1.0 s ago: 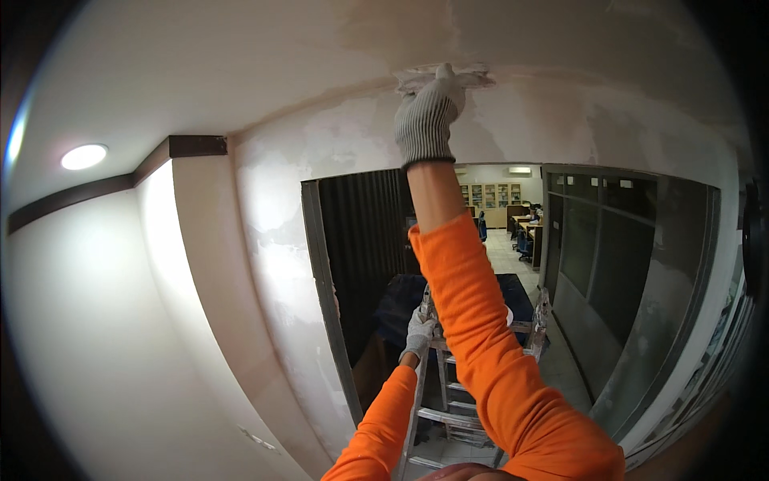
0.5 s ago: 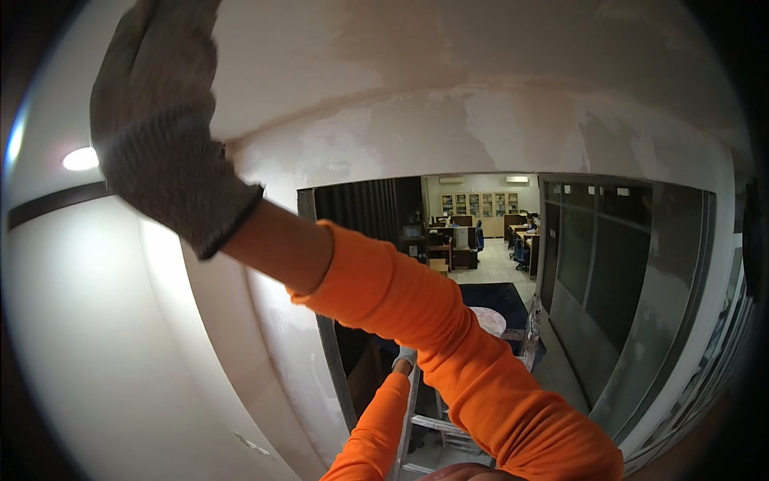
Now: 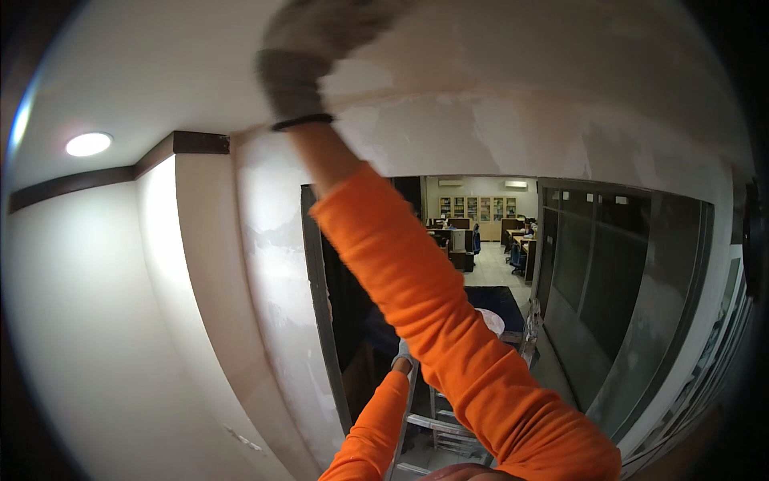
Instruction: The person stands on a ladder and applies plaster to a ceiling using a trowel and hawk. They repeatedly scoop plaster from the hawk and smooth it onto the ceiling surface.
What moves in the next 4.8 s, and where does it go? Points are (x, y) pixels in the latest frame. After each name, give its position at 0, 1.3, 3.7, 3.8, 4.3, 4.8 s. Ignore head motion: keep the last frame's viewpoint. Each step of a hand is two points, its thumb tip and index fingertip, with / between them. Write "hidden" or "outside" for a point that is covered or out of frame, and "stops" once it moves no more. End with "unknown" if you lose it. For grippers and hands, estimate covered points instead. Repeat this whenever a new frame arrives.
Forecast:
plastering trowel: hidden (399, 10) (425, 99) (424, 80) (428, 102) (431, 121)
right hand: outside (313, 43)/(340, 22) (412, 92)/(409, 96) (406, 74)/(399, 79) (275, 101)/(276, 107) (431, 115)/(424, 112)

